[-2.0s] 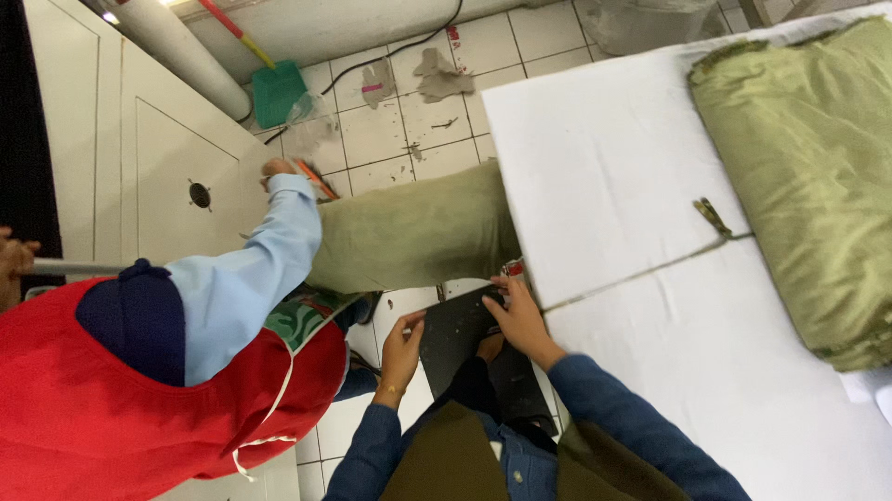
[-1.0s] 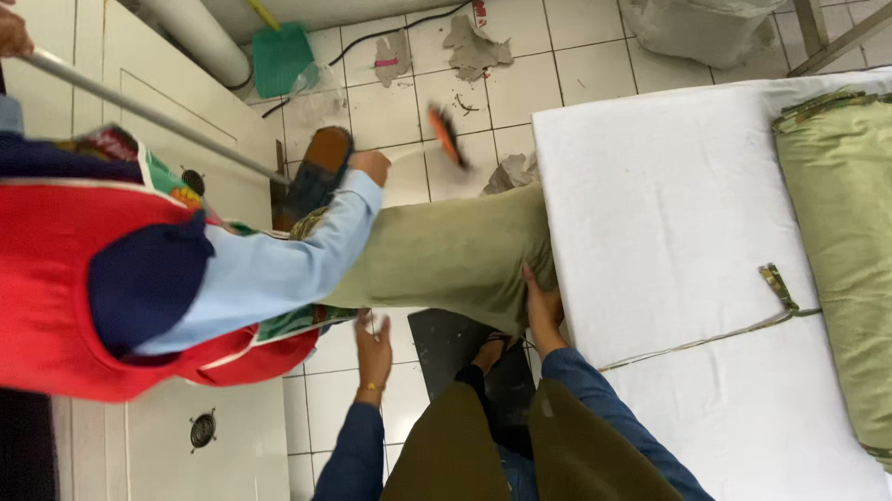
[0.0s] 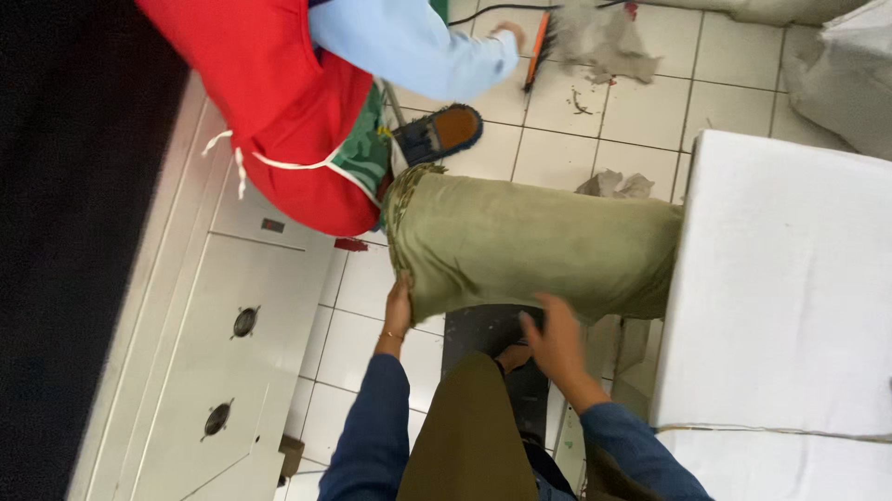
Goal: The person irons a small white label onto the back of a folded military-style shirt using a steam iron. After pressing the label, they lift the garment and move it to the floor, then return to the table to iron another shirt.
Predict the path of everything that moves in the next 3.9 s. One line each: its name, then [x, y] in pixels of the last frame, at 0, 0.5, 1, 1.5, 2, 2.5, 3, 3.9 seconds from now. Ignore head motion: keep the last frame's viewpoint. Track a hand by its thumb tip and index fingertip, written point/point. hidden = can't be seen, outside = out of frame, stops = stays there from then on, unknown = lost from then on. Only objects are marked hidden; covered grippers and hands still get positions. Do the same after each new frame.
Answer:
left hand: [408, 271]/[414, 274] [417, 290]/[409, 280] [422, 296]/[422, 282] [444, 298]/[421, 291] [422, 305]/[409, 294] [439, 289]/[428, 284] [442, 299]/[443, 294] [381, 289]/[366, 288]
right hand: [526, 321]/[540, 299] [461, 301]/[463, 274] [444, 303]/[459, 281] [448, 296]/[459, 277] [459, 290]/[468, 277] [455, 289]/[465, 276] [437, 288]/[452, 286] [460, 298]/[465, 275]

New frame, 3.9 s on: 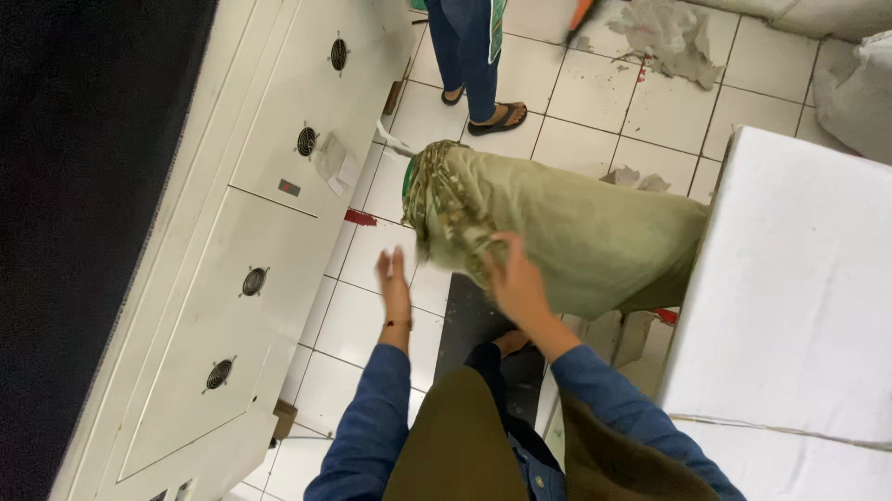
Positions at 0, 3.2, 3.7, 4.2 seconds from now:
stack of olive and camouflage shirt panels: [555, 234] hidden outside outside

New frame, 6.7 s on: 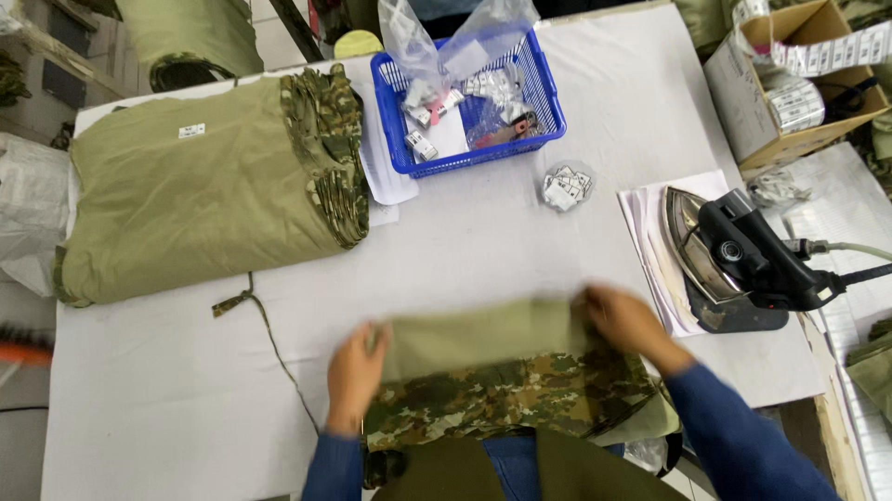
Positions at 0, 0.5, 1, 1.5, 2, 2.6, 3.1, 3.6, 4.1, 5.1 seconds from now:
stack of olive and camouflage shirt panels: [502, 383] [492, 351] [501, 342] [492, 350] stops
small white printed label: hidden hidden hidden hidden [557, 188] [509, 244] [495, 326] [492, 324] [477, 306] [475, 291]
left hand: [389, 335]/[375, 332] [379, 273]/[370, 276] [421, 291]/[393, 265] [434, 303]/[420, 277] [424, 278]/[413, 263] [445, 309]/[437, 278] [403, 302]/[376, 274] [403, 301]/[376, 273] [494, 339]/[472, 295] [463, 306]/[412, 270]
right hand: [591, 316]/[581, 309] [554, 236]/[555, 236] [564, 268]/[586, 230] [566, 198]/[570, 191] [576, 191]/[579, 187] [567, 217]/[567, 205] [523, 243]/[526, 233] [499, 337]/[504, 318] [473, 320]/[475, 306] [488, 300]/[510, 280]

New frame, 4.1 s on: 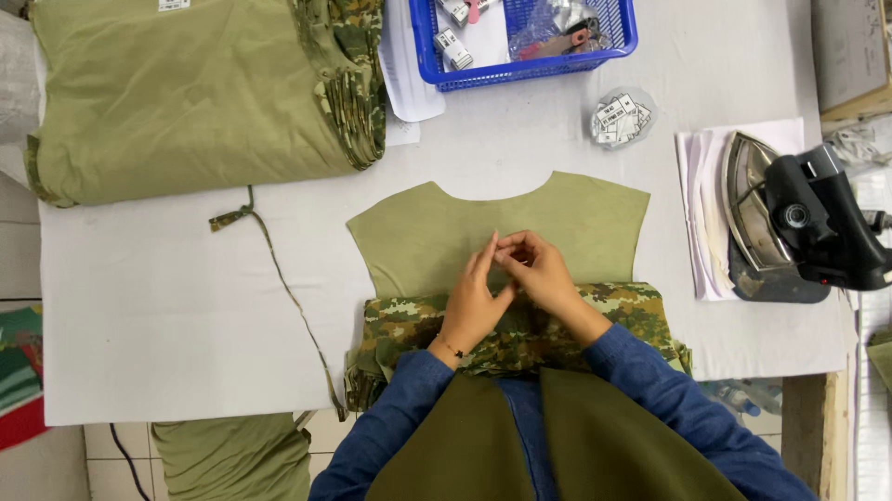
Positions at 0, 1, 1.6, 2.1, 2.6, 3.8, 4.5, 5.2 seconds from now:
black steam iron: [806, 216] [806, 216] [806, 216] [806, 216] [800, 212] [798, 238] [805, 245] [805, 245]
small white printed label: [502, 250] [500, 232] [500, 231] [499, 232] [499, 232] [499, 232] [499, 232] hidden
left hand: [518, 289]/[499, 237] [485, 248]/[432, 202] [485, 247]/[437, 201] [483, 240]/[447, 200] [396, 231]/[373, 198] [375, 235]/[365, 207] [473, 342]/[475, 332] [417, 212]/[409, 210]
right hand: [496, 265]/[500, 250] [513, 244]/[539, 224] [516, 241]/[541, 227] [521, 244]/[546, 223] [785, 168]/[819, 155] [770, 191]/[808, 183] [533, 349]/[538, 338] [588, 197]/[592, 192]

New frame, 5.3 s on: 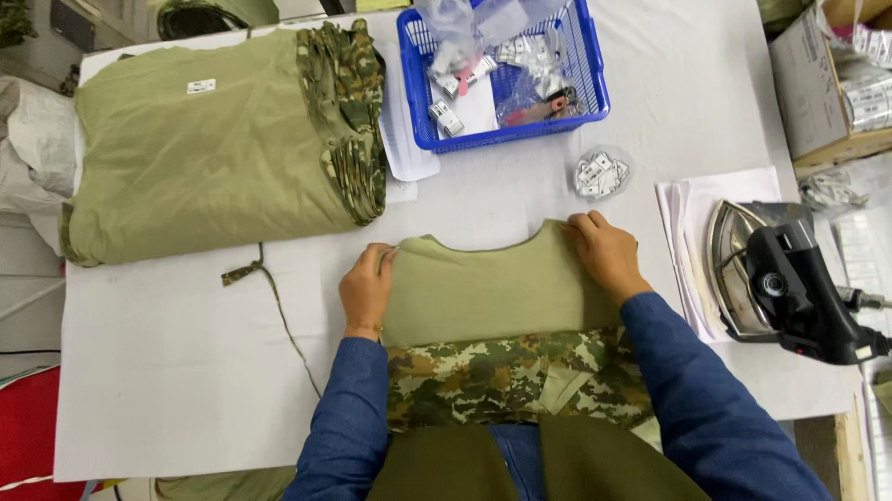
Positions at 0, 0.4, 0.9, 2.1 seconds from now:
left hand: [393, 260]/[388, 259] [489, 310]/[489, 269] [468, 288]/[459, 250] [478, 290]/[426, 247]
right hand: [571, 235]/[574, 231] [536, 323]/[538, 280] [560, 263]/[562, 252] [509, 289]/[536, 276]

